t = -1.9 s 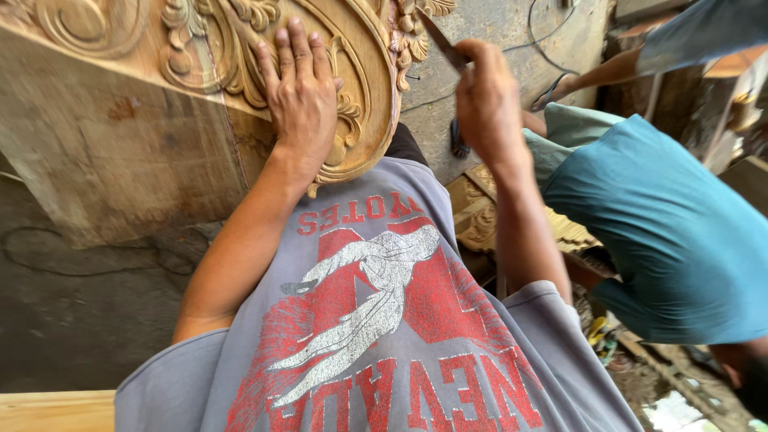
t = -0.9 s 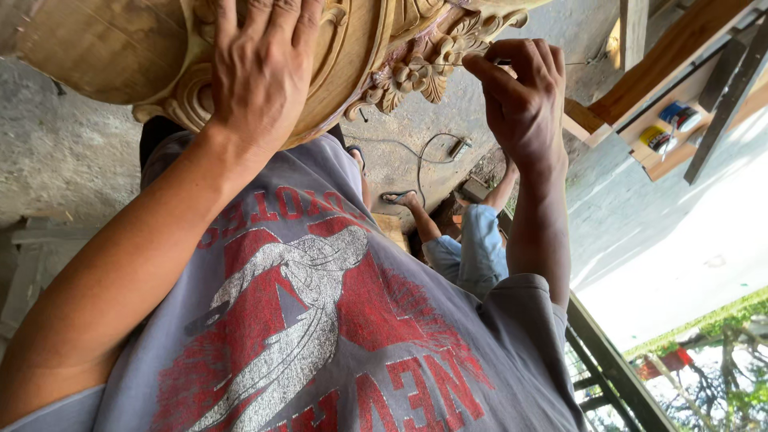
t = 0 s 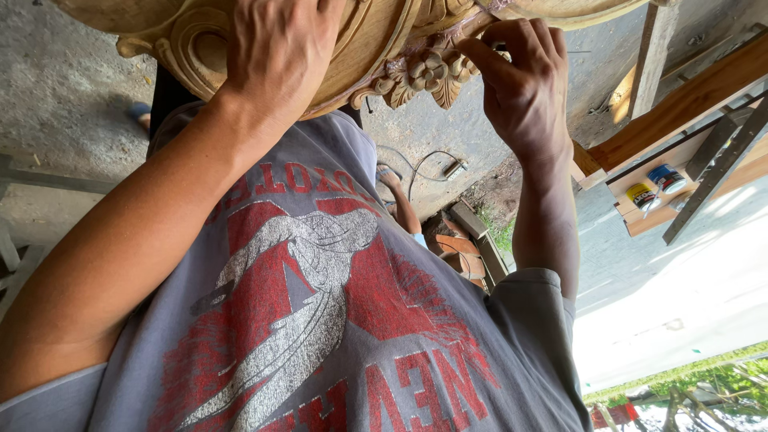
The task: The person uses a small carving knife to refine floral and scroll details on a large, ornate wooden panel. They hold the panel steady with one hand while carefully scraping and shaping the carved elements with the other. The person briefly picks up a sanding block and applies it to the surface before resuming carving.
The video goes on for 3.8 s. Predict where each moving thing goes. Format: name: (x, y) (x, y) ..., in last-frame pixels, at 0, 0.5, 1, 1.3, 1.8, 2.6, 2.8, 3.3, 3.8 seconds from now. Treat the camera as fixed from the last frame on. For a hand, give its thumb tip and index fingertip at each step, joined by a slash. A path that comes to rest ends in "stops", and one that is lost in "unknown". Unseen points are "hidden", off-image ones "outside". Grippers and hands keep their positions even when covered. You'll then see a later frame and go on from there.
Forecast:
small knife with dark handle: (504, 48) (513, 26) (533, 82) (529, 66) (461, 75) (459, 53) (461, 54) (463, 68) (462, 74)
left hand: outside outside outside outside outside (320, 11)/outside stops
right hand: (495, 51)/(465, 47) (519, 35)/(498, 37) (531, 95)/(538, 77) (524, 91)/(525, 68) (457, 93)/(466, 68) (434, 77)/(456, 55) (433, 77)/(462, 53) (437, 91)/(448, 72) (443, 97)/(460, 74)

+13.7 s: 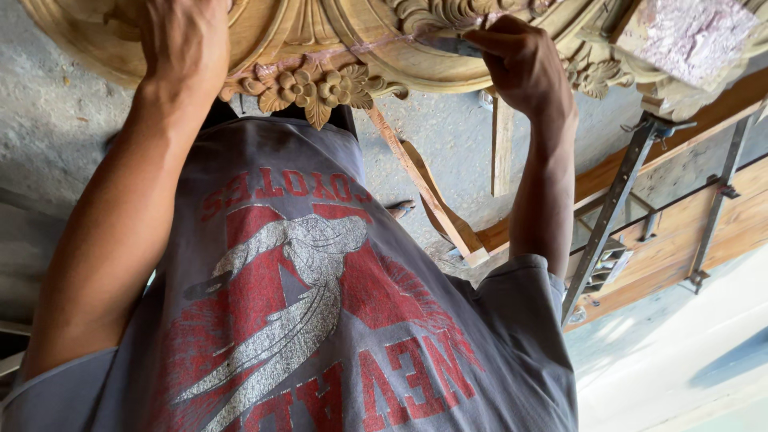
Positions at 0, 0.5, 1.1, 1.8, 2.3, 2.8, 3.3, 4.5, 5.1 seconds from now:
small knife with dark handle: (470, 48) (469, 50) (441, 93) (392, 119) (335, 164) (225, 176) (231, 213) outside outside
right hand: (483, 39)/(469, 40) (484, 42)/(470, 40) (455, 97)/(447, 74) (444, 109)/(344, 64) (388, 172)/(329, 146) (335, 195)/(314, 125) (255, 249)/(265, 143) outside outside

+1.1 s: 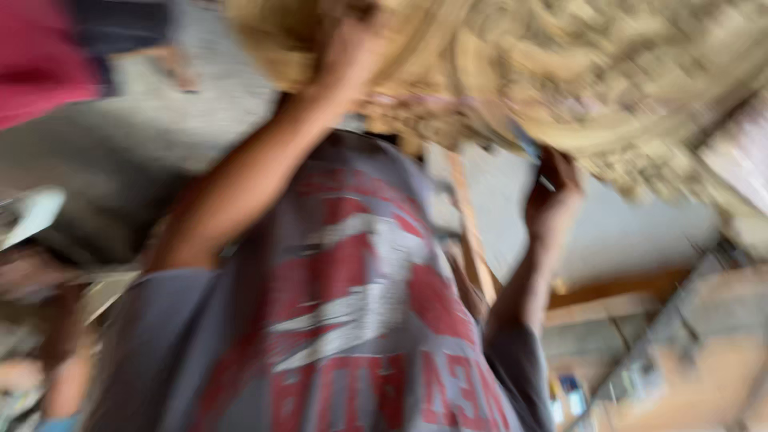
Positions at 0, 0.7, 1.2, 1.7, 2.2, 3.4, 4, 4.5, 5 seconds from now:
small knife with dark handle: (535, 156) (497, 166) (436, 189) (348, 171) (369, 201) outside outside outside outside
left hand: (386, 11)/(376, 10) (424, 93)/(466, 102) (464, 121)/(468, 158) (386, 223)/(411, 248) (102, 333)/(219, 369) outside outside outside outside
right hand: (547, 163)/(546, 142) (546, 171)/(474, 111) (482, 209)/(438, 172) (442, 213)/(445, 153) (387, 234)/(420, 156) outside outside outside outside

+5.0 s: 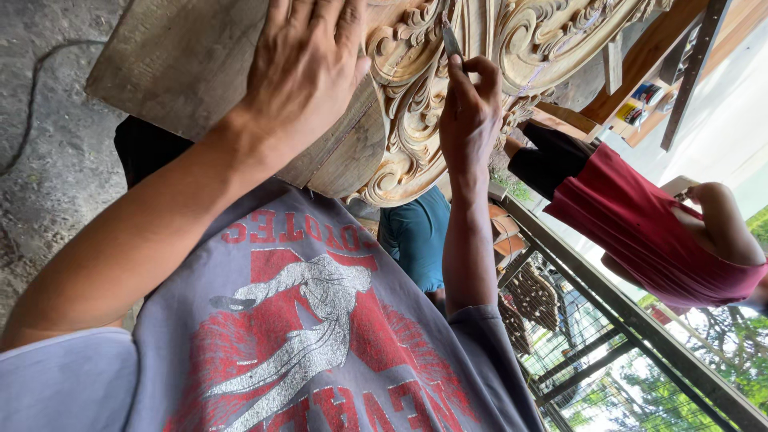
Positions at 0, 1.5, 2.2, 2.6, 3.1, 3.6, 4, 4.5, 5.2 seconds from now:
small knife with dark handle: (455, 55) (469, 53) (461, 61) (457, 57) (458, 129) (459, 186) (481, 219) (484, 265) (505, 252)
left hand: (369, 53)/outside (359, 65)/outside (355, 64)/outside (353, 67)/outside (353, 66)/outside (349, 71)/outside (356, 73)/outside (393, 119)/(397, 80) (531, 203)/(543, 189)
right hand: (454, 76)/(453, 59) (467, 68)/(463, 58) (458, 72)/(457, 60) (461, 68)/(456, 56) (468, 68)/(462, 60) (458, 195)/(465, 186) (474, 227)/(488, 219) (480, 267)/(491, 261) (500, 258)/(507, 249)

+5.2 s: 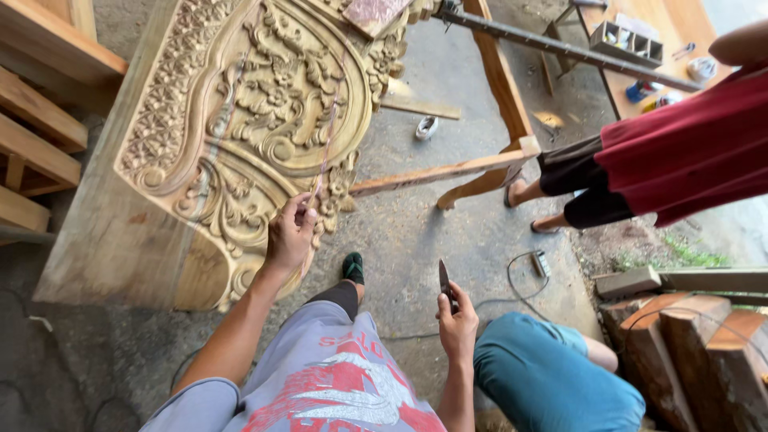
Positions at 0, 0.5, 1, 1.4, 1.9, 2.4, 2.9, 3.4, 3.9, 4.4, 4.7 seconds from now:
small knife with dark handle: (445, 286) (535, 227) (533, 138) (541, 75) (551, 68) (525, 70) (470, 59) (352, 189) (234, 195) (219, 165) (248, 215)
wooden board with pink putty: (377, 10) (377, 10) (377, 10) (377, 10) outside (334, 15) (312, 217) (256, 315) (138, 375) (28, 337) (47, 262)
left hand: (312, 209)/(308, 194) (344, 48)/(341, 54) (381, 41)/(386, 40) (369, 22)/(383, 25) (374, 14)/(374, 22) (333, 43)/(335, 48) (303, 270)/(316, 278) (241, 394)/(245, 389) outside outside outside
right hand: (442, 294)/(449, 282) (529, 233)/(536, 225) (531, 142)/(532, 137) (542, 79)/(541, 72) (553, 72)/(548, 67) (528, 75)/(522, 70) (461, 72)/(462, 69) (346, 201)/(341, 195) (240, 203)/(232, 188) (216, 179)/(215, 168) (238, 230)/(244, 218)

